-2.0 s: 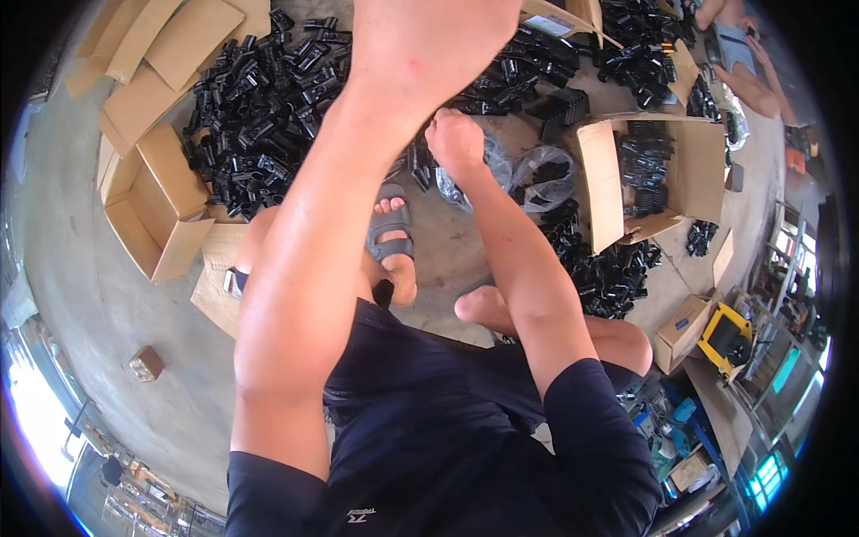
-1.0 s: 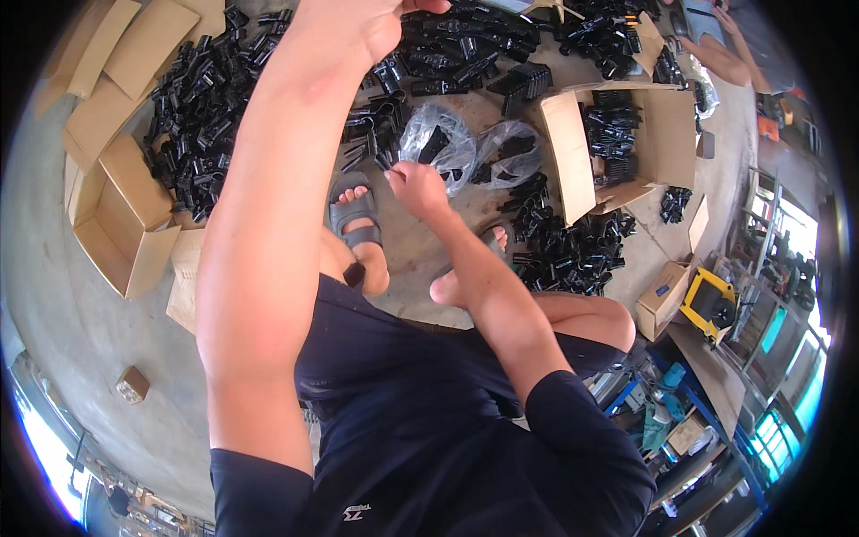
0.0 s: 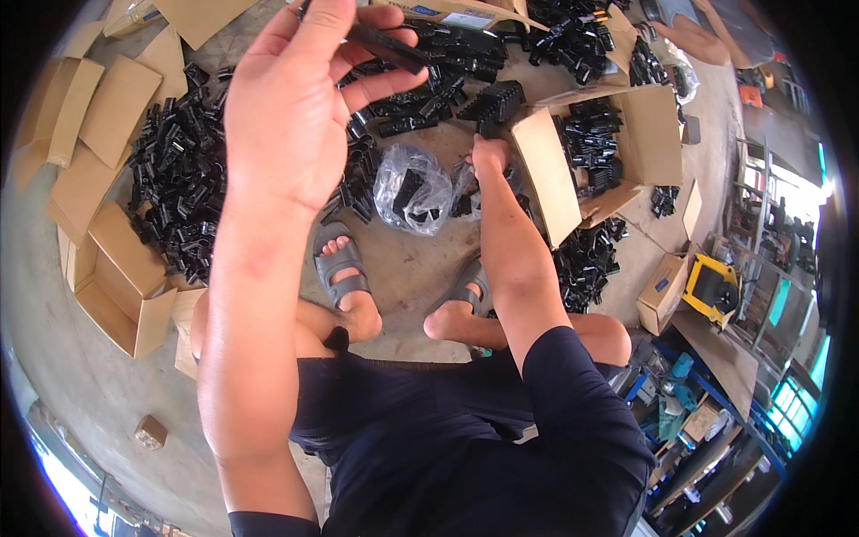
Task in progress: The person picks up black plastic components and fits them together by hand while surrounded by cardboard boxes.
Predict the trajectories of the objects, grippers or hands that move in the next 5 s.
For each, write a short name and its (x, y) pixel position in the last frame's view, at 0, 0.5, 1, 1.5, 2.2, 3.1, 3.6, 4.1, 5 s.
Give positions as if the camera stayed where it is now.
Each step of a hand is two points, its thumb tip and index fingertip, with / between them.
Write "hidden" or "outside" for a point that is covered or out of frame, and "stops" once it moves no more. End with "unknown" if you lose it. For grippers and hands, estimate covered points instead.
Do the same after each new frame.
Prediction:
black pipe-joint clamp piece: (383, 44) (460, 53) (558, 182) (571, 216) (566, 213) (531, 97) (512, 109) (541, 201) (520, 213)
black pipe-joint clamp half: hidden (473, 135) (574, 223) (581, 226) hidden hidden hidden hidden hidden
left hand: outside (451, 19)/(458, 35) (563, 183)/(557, 168) (567, 221)/(563, 195) (560, 232)/(559, 203) (524, 101)/(521, 98) (509, 139)/(489, 103) (516, 215)/(534, 184) (505, 217)/(530, 192)
right hand: (474, 135)/(474, 146) (495, 150)/(501, 148) (598, 222)/(608, 199) (598, 229)/(614, 189) (597, 227)/(597, 185) (393, 203)/(392, 194) (437, 191)/(433, 183) (593, 241)/(604, 234) (538, 223)/(554, 200)

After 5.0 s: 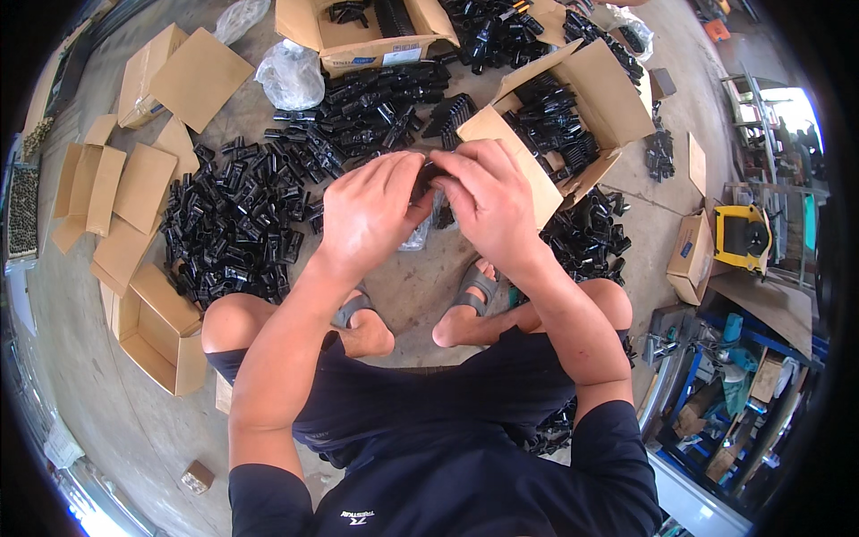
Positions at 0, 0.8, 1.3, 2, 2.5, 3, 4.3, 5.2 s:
black pipe-joint clamp piece: (425, 179) (439, 172) (438, 178) (406, 133) (454, 103) (436, 164) (434, 151) (440, 163)
left hand: (422, 189)/(421, 158) (430, 188)/(427, 154) (434, 183)/(425, 166) (388, 131)/(382, 126) (433, 97)/(427, 94) (414, 160)/(400, 156) (427, 175)/(417, 161) (435, 185)/(422, 171)
right hand: (448, 183)/(445, 156) (451, 176)/(446, 147) (458, 156)/(446, 146) (442, 230)/(447, 223) (494, 155)/(495, 149) (490, 202)/(487, 191) (452, 172)/(449, 164) (452, 179)/(446, 179)

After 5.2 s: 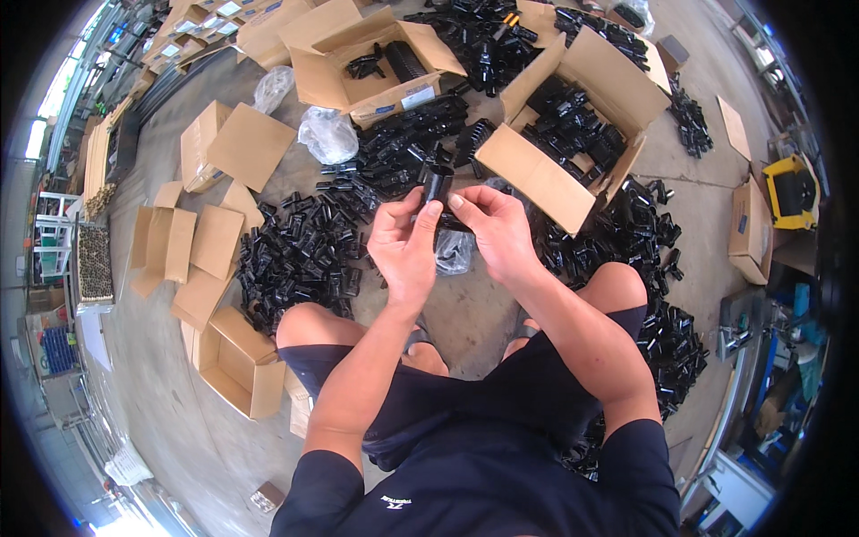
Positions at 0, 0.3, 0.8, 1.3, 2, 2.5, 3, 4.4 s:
right hand: (451, 199)/(448, 200) (452, 203)/(453, 202) (449, 201)/(446, 199) (453, 199)/(447, 197) (446, 203)/(444, 200) (448, 201)/(445, 207) (447, 201)/(444, 204) (443, 256)/(418, 227)

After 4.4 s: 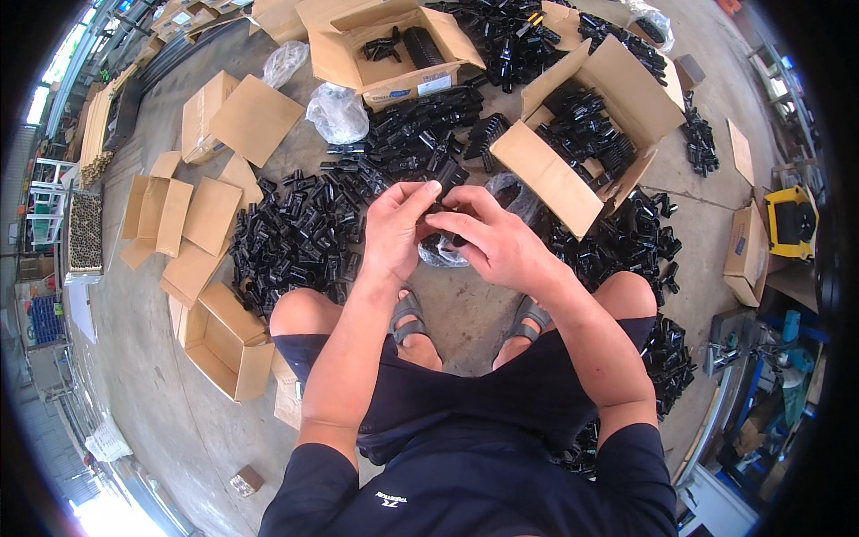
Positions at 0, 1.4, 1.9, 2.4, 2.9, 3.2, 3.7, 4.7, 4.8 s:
black pipe-joint clamp piece: (446, 188) (481, 209) (478, 213) (476, 216) (475, 213) (469, 210) (306, 151) (341, 131) (347, 129)
left hand: (429, 184)/(432, 187) (472, 235)/(470, 201) (477, 237)/(474, 207) (475, 240)/(472, 208) (476, 233)/(470, 201) (465, 230)/(456, 198) (280, 153)/(297, 139) (323, 141)/(330, 127) (328, 138)/(336, 125)
right hand: (458, 248)/(437, 215) (483, 225)/(486, 197) (476, 231)/(480, 200) (476, 233)/(475, 202) (484, 229)/(478, 192) (493, 215)/(479, 180) (449, 221)/(453, 220) (460, 227)/(457, 225) (460, 234)/(457, 231)

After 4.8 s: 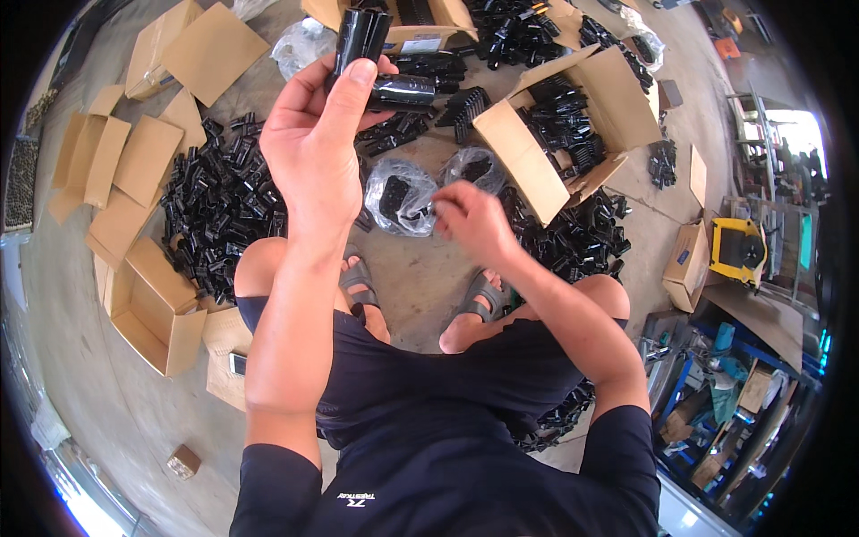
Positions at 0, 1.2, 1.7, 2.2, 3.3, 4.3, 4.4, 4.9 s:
black pipe-joint clamp piece: (378, 62) (492, 168) (487, 192) (481, 198) (477, 192) (471, 176) (451, 146) (363, 101)
small black bolt: (431, 209) (545, 165) (514, 184) hidden hidden hidden hidden hidden
left hand: (355, 66)/(361, 54) (476, 186)/(476, 151) (478, 206)/(482, 175) (476, 209)/(485, 177) (468, 207)/(472, 177) (463, 179)/(459, 155) (432, 148)/(429, 131) (342, 102)/(334, 101)
right hand: (442, 206)/(436, 201) (549, 173)/(545, 158) (525, 191)/(525, 177) (503, 204)/(504, 190) (490, 217)/(487, 187) (494, 161)/(478, 148) (469, 148)/(464, 144) (450, 192)/(450, 196)

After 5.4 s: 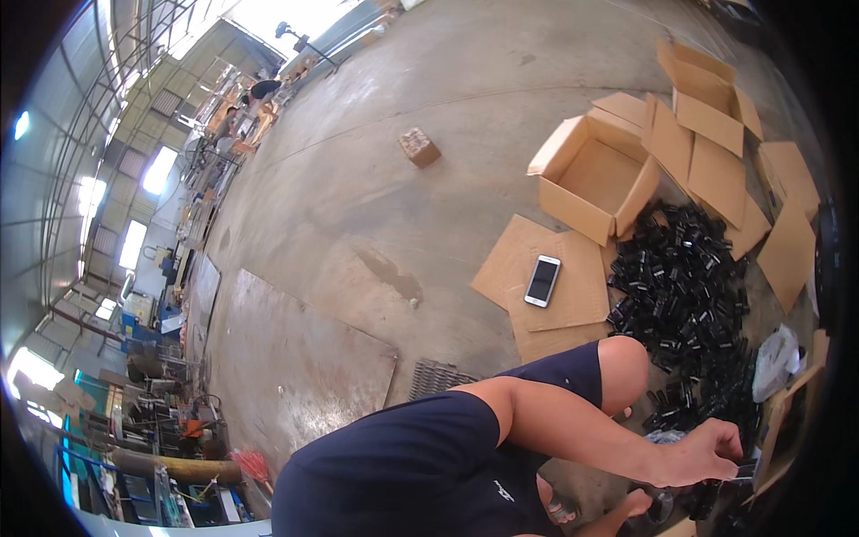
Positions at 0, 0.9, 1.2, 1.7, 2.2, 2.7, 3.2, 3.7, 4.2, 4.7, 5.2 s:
black pipe-joint clamp piece: (740, 474) (668, 397) (659, 443) (669, 463) (669, 467) stops
left hand: (728, 474)/(731, 461) (660, 390)/(663, 380) (652, 438)/(656, 428) (658, 467)/(667, 454) (658, 475)/(670, 459) (654, 479)/(666, 460) (652, 478)/(665, 460) stops
right hand: (646, 497)/(643, 499) (687, 431)/(694, 420) (661, 464)/(668, 455) (669, 471)/(672, 460) (670, 480)/(677, 465) (670, 481)/(674, 467) (668, 480)/(671, 468) (667, 482)/(669, 472) stops

